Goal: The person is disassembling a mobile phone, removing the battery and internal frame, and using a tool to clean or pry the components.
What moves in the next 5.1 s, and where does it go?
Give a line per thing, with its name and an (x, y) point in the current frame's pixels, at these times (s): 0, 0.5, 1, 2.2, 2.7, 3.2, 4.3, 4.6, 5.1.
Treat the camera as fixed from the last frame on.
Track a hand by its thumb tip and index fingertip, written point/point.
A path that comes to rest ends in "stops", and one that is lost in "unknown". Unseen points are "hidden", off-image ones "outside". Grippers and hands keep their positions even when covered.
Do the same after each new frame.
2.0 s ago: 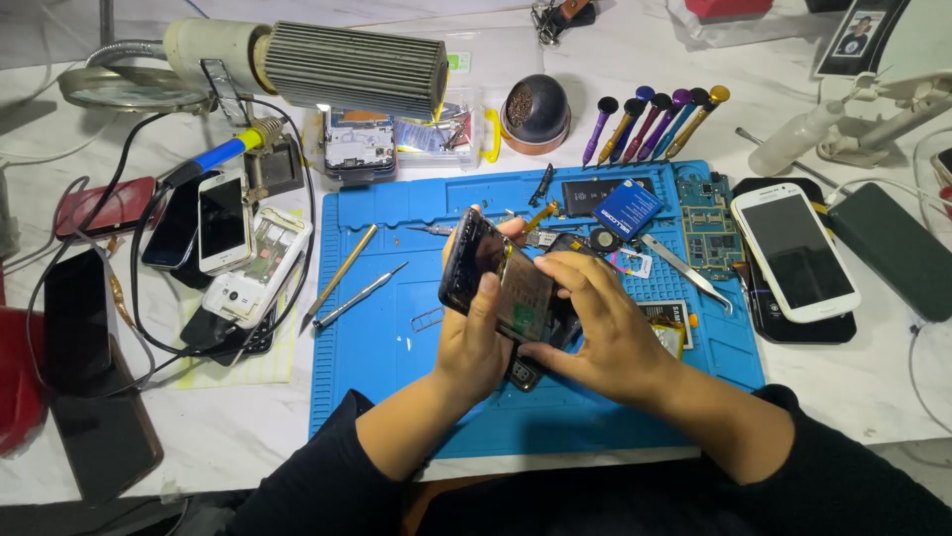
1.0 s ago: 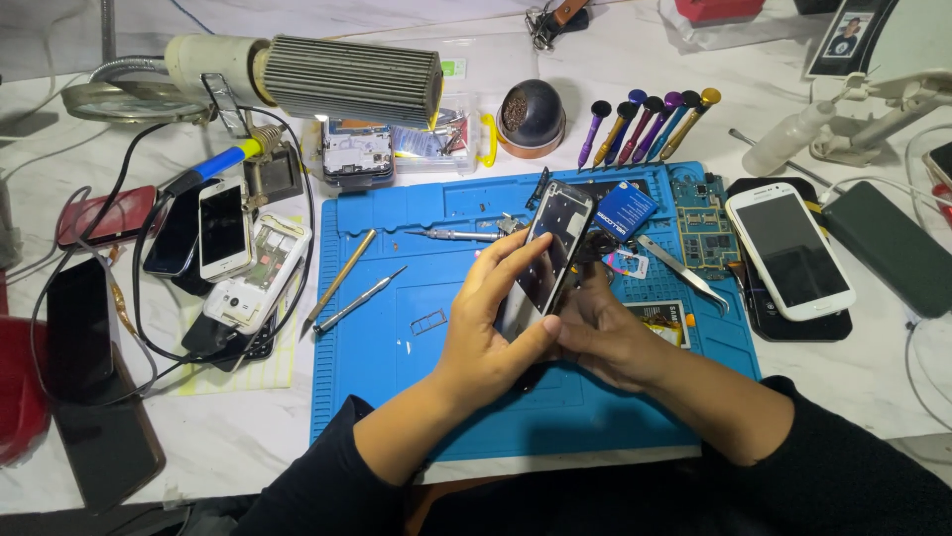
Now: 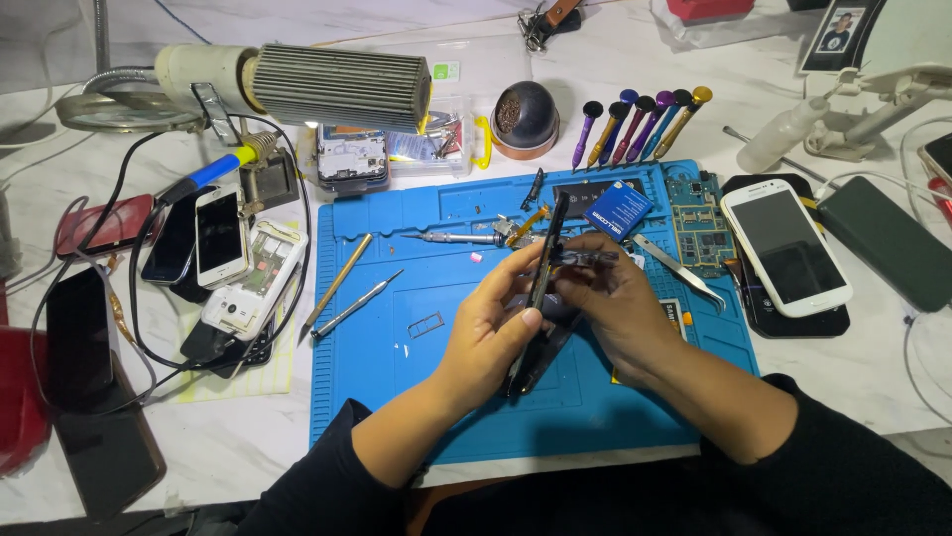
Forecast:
phone inner frame with circuit board: (535, 290) (551, 276) (536, 267) (454, 248) (457, 251) (464, 252) (497, 239) (525, 270) (536, 280)
purple phone back cover: (549, 342) (549, 342) (549, 342) (549, 342) (549, 342) (516, 312) (522, 283) (525, 292) (523, 315)
silver battery with green sticker: (556, 298) (547, 306) (537, 314) (583, 413) (590, 400) stops
left hand: (538, 311)/(543, 244) (558, 322)/(552, 246) (531, 298)/(547, 239) (452, 233)/(453, 207) (461, 241)/(460, 210) (472, 248)/(471, 213) (527, 290)/(505, 202) (556, 347)/(538, 228) (533, 339)/(542, 235)
right hand: (558, 282)/(565, 250) (565, 264)/(569, 259) (566, 276)/(573, 261) (555, 402)/(543, 403) (612, 297)/(591, 290) (601, 272)/(580, 273) (573, 284)/(570, 267) (567, 298)/(568, 290) (563, 308)/(570, 309)

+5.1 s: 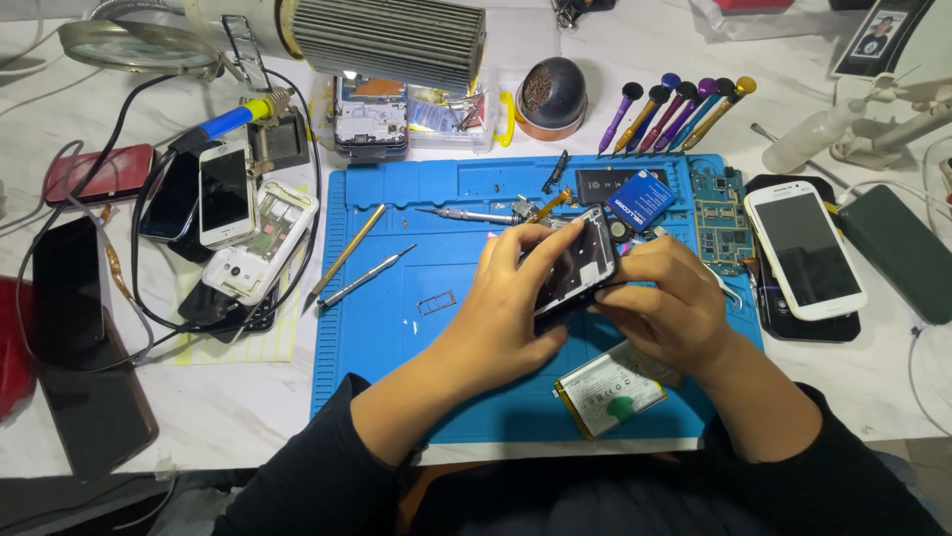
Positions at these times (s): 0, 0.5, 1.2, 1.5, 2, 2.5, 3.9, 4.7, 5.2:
phone inner frame with circuit board: (565, 265) (544, 250) (484, 234) (565, 301) (532, 286) (530, 292) (543, 290) stops
purple phone back cover: (577, 298) (553, 253) (531, 269) (529, 287) (494, 291) (485, 288) stops
left hand: (554, 325)/(578, 219) (522, 297)/(562, 203) (518, 226)/(469, 191) (559, 258)/(480, 186) (513, 240)/(500, 186) (515, 243)/(521, 196) (515, 248)/(529, 191) (505, 255)/(530, 192) (502, 254)/(525, 189)
right hand: (593, 296)/(600, 297) (585, 277)/(611, 216) (561, 317)/(568, 263) (556, 332)/(554, 275) (553, 315)/(546, 306) (559, 296)/(565, 249) (572, 260)/(576, 259) (585, 246)/(589, 253) (580, 273)/(576, 270)

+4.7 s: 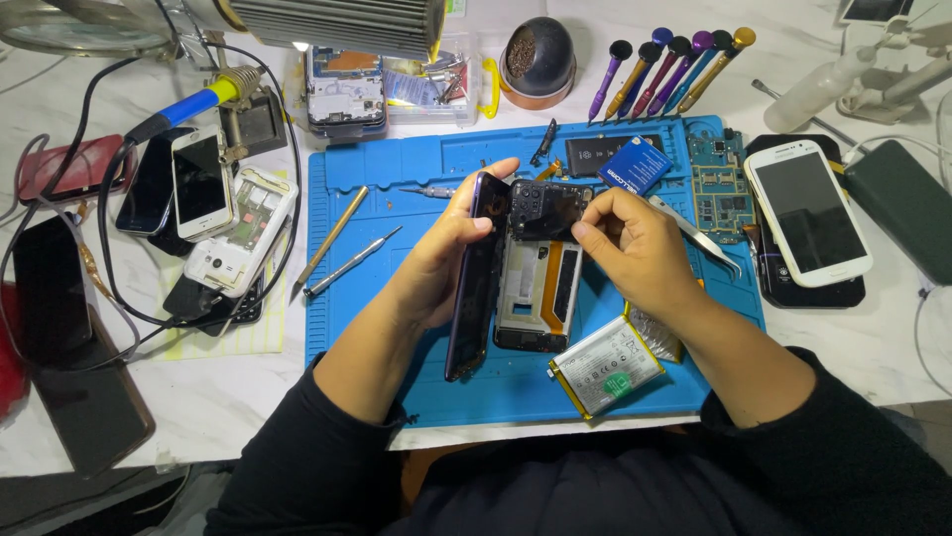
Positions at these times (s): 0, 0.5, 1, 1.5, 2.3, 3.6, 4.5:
phone inner frame with circuit board: (541, 268) (540, 267) (545, 267) (561, 277) (483, 213) (533, 251) (531, 251)
purple phone back cover: (476, 277) (474, 276) (473, 278) (496, 285) (440, 228) (486, 252) (481, 252)
silver battery with green sticker: (605, 368) (605, 368) (605, 368) (605, 368) (598, 373) (553, 278) (546, 276)
left hand: (492, 234)/(518, 164) (488, 232)/(512, 161) (485, 233)/(519, 158) (513, 237)/(511, 172) (449, 171)/(416, 138) (515, 223)/(484, 175) (511, 219)/(475, 167)
right hand: (579, 220)/(584, 227) (575, 249)/(570, 246) (570, 236)/(575, 235) (570, 230)/(593, 219) (626, 393)/(565, 331) (559, 259)/(577, 227) (559, 264)/(575, 215)

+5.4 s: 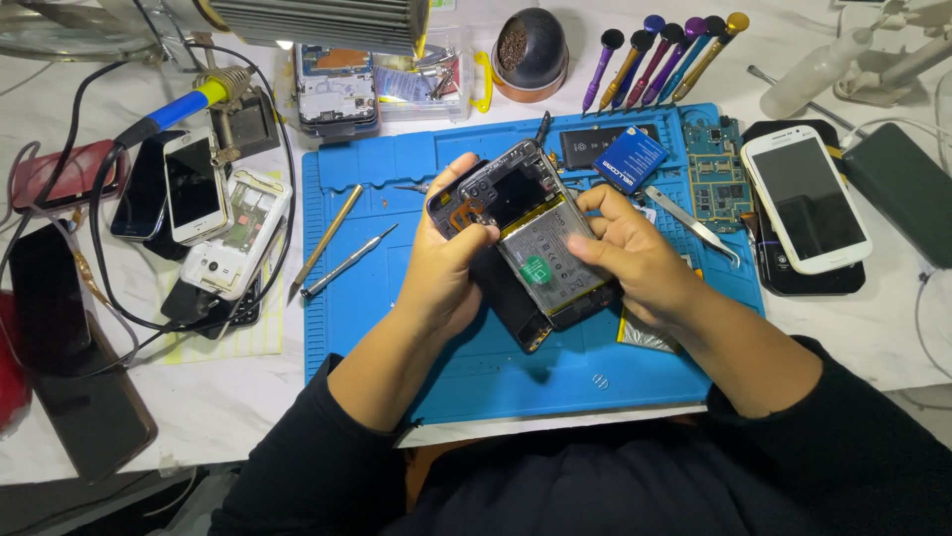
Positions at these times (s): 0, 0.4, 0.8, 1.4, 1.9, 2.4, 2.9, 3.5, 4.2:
phone inner frame with circuit board: (538, 234) (590, 190) (595, 198) (579, 205) (570, 221) (564, 244) (549, 259) (540, 270) (530, 250)
purple phone back cover: (491, 265) (494, 254) (505, 259) (533, 293) (543, 281) (542, 276) (539, 272) (534, 273) (527, 251)
silver battery with green sticker: (553, 258) (594, 220) (603, 224) (586, 232) (573, 241) (554, 255) hidden hidden hidden
left hand: (495, 232)/(468, 165) (452, 200)/(463, 154) (435, 189)/(473, 161) (456, 204)/(489, 168) (546, 241)/(505, 180) (549, 242)/(500, 175) (542, 234)/(493, 173) (538, 243)/(495, 169) (539, 236)/(485, 169)
right hand: (569, 242)/(568, 218) (644, 218)/(616, 139) (680, 184)/(556, 173) (620, 182)/(542, 190) (598, 203)/(567, 180) (567, 239)/(542, 198) (549, 277)/(527, 222) (544, 297)/(523, 231) (561, 308)/(531, 239)

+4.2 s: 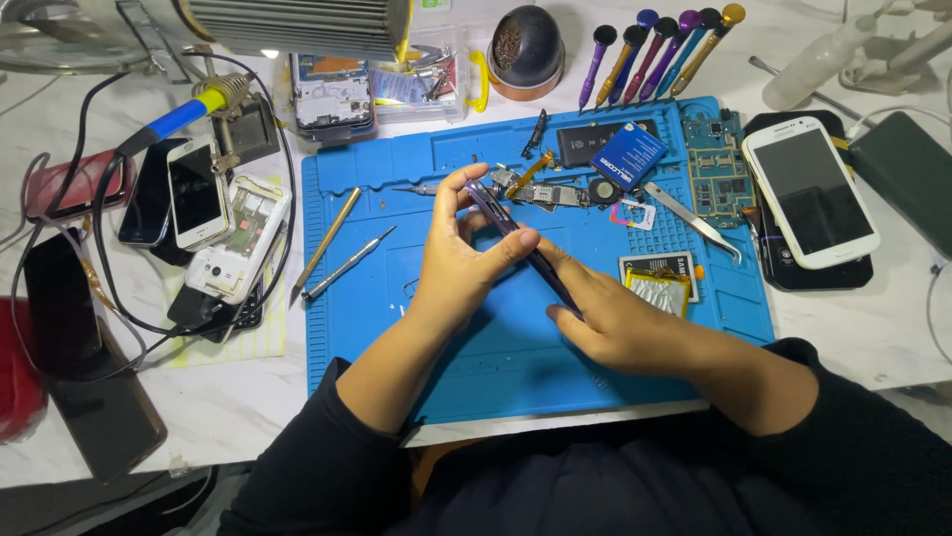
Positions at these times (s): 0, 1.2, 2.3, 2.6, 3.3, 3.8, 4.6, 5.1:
purple phone back cover: (525, 250) (561, 260) (545, 258) (526, 256) (511, 265) (516, 235) (522, 248) (511, 213)
left hand: (536, 235)/(482, 168) (524, 243)/(515, 228) (552, 275)/(540, 244) (535, 273)/(523, 254) (514, 280)/(499, 255) (505, 248)/(493, 243) (516, 256)/(495, 259) (510, 216)/(493, 182)
right hand: (560, 306)/(529, 237) (588, 232)/(583, 235) (574, 276)/(620, 272) (573, 293)/(621, 319) (565, 331)/(612, 346) (576, 322)/(606, 325) (544, 318)/(591, 327) (556, 279)/(586, 294)

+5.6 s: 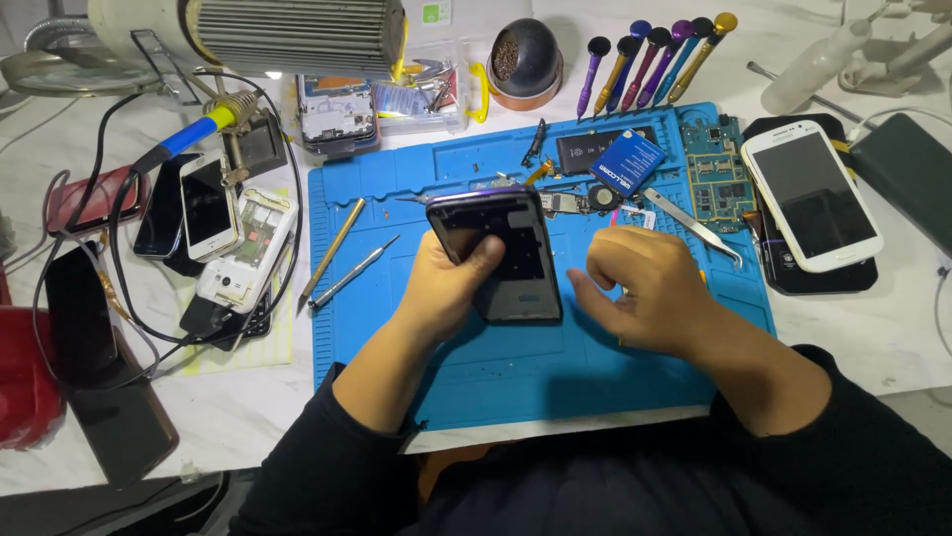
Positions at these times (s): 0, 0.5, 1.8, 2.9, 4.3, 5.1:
phone inner frame with circuit board: (503, 256) (510, 285) (523, 283) (571, 393) (562, 431) (474, 234)
purple phone back cover: (491, 199) (535, 257) (541, 283) (596, 433) (582, 484) (503, 227)
wrinkled silver battery with yellow edges: (671, 297) (671, 297) (671, 297) hidden (611, 243) (616, 245)
black and silver Samsung battery: (677, 276) (677, 276) (677, 276) (677, 276) (611, 279) (643, 271)
left hand: (507, 241)/(513, 227) (523, 275)/(538, 253) (531, 241)/(498, 185) (597, 416)/(615, 346) (574, 470)/(632, 385) (450, 208)/(438, 179)
right hand: (566, 268)/(613, 293) (543, 331)/(600, 332) (529, 355)/(558, 319) (567, 332)/(567, 306) (626, 267)/(607, 229) (773, 191)/(780, 160)

